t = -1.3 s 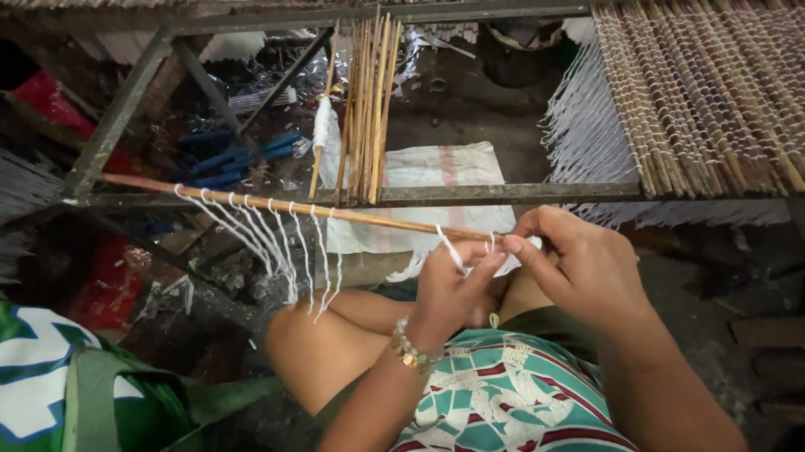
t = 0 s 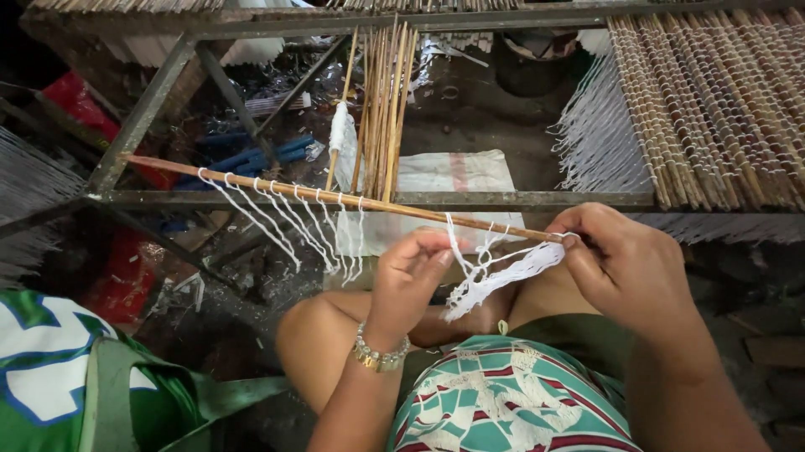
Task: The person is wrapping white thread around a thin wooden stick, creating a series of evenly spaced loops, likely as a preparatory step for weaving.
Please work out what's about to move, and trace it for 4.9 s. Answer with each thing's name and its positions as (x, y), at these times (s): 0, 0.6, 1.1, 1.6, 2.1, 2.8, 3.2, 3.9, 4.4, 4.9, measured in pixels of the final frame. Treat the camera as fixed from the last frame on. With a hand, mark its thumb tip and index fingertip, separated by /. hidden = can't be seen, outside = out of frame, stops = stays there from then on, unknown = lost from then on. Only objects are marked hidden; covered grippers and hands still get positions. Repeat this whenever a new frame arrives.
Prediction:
wooden stick with hanging thread loops: (346, 201) (346, 202) (343, 201) (410, 144) (452, 181) (357, 215) (312, 203) (313, 181) (295, 182) (304, 192)
bundle of white threads: (506, 272) (505, 276) (496, 267) (534, 236) (572, 261) (530, 264) (529, 258) (520, 265) (525, 275) (527, 279)
left hand: (449, 250)/(458, 244) (448, 236)/(461, 248) (368, 222)/(383, 233) (383, 250)/(403, 273) (342, 201)/(342, 164) (518, 248)/(528, 248) (519, 254)/(506, 268) (490, 244)/(500, 239) (490, 239)/(500, 248) (496, 252)/(500, 253)
right hand: (577, 244)/(555, 236) (555, 244)/(550, 238) (538, 243)/(538, 237) (596, 180)/(604, 176) (619, 218)/(625, 217) (560, 257)/(552, 252) (544, 251)/(558, 239) (557, 246)/(553, 232) (558, 246)/(546, 234) (568, 248)/(546, 239)

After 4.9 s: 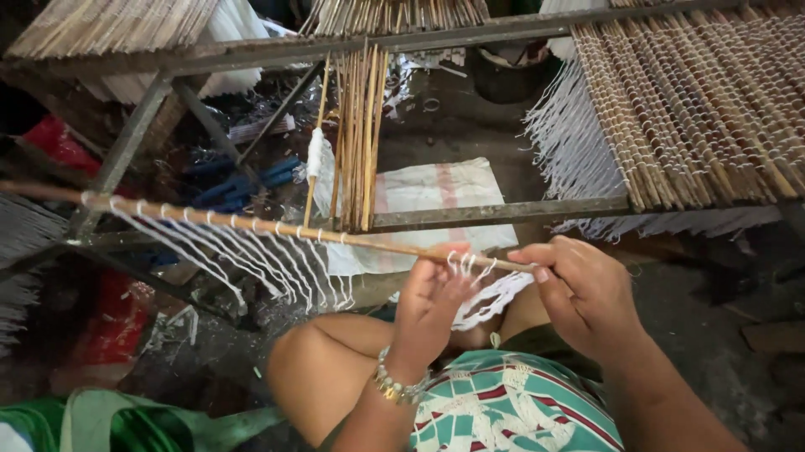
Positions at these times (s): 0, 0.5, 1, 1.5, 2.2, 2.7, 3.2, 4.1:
wooden stick with hanging thread loops: (270, 227) (267, 239) (291, 224) (348, 205) (278, 207) (272, 224) (267, 249) (398, 329)
bundle of white threads: (497, 295) (490, 298) (477, 288) (503, 273) (512, 272) (500, 279) (474, 300) (526, 238)
left hand: (466, 271)/(471, 271) (419, 265)/(440, 287) (357, 251)/(371, 259) (383, 291)/(399, 310) (515, 281)/(506, 265) (507, 281)/(492, 284) (455, 269)/(473, 254) (367, 315)/(371, 329)
right hand: (534, 263)/(513, 255) (517, 268)/(510, 258) (517, 259)/(512, 249) (542, 213)/(542, 214) (539, 248)/(513, 242) (519, 265)/(503, 249) (495, 277)/(495, 277) (513, 174)/(513, 167)

